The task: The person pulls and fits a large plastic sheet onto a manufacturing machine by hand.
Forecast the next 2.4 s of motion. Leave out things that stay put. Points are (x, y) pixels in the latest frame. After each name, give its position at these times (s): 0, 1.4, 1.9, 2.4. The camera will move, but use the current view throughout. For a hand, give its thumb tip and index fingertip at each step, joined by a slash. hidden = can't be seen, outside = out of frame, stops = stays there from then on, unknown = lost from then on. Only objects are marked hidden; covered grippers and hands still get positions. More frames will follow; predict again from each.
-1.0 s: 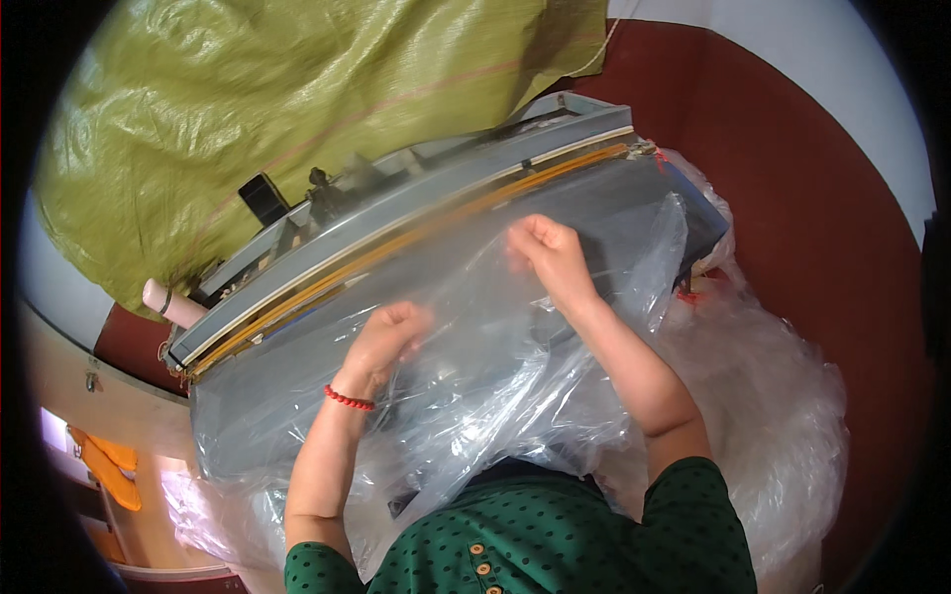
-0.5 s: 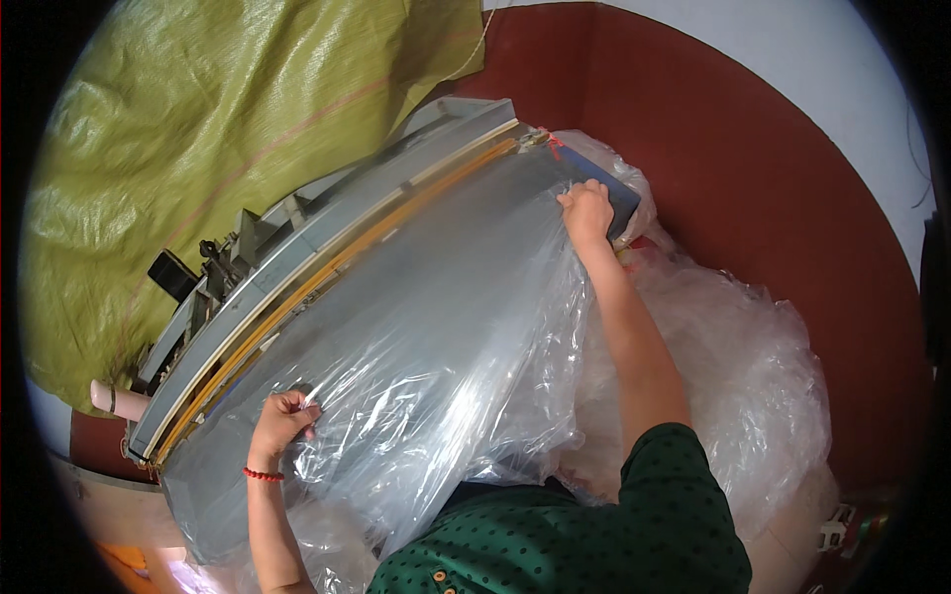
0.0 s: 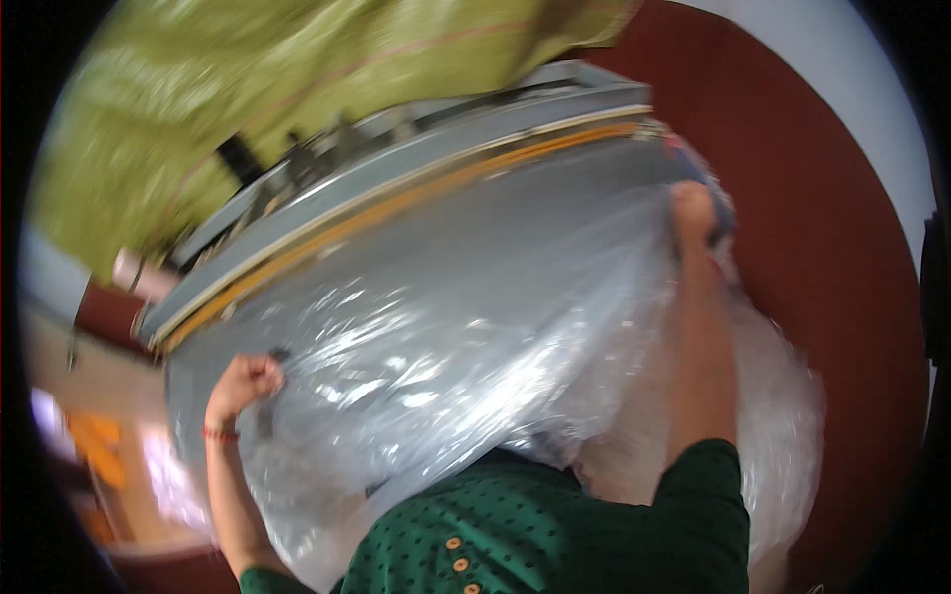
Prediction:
large clear plastic sheet: (461, 342) (401, 356) (396, 336) (395, 334)
left hand: (281, 380)/(276, 385) (205, 315)/(208, 318) (204, 315)/(209, 319) (196, 334)/(195, 336)
right hand: (684, 186)/(686, 192) (658, 145)/(660, 147) (596, 134)/(600, 136) (596, 134)/(601, 134)

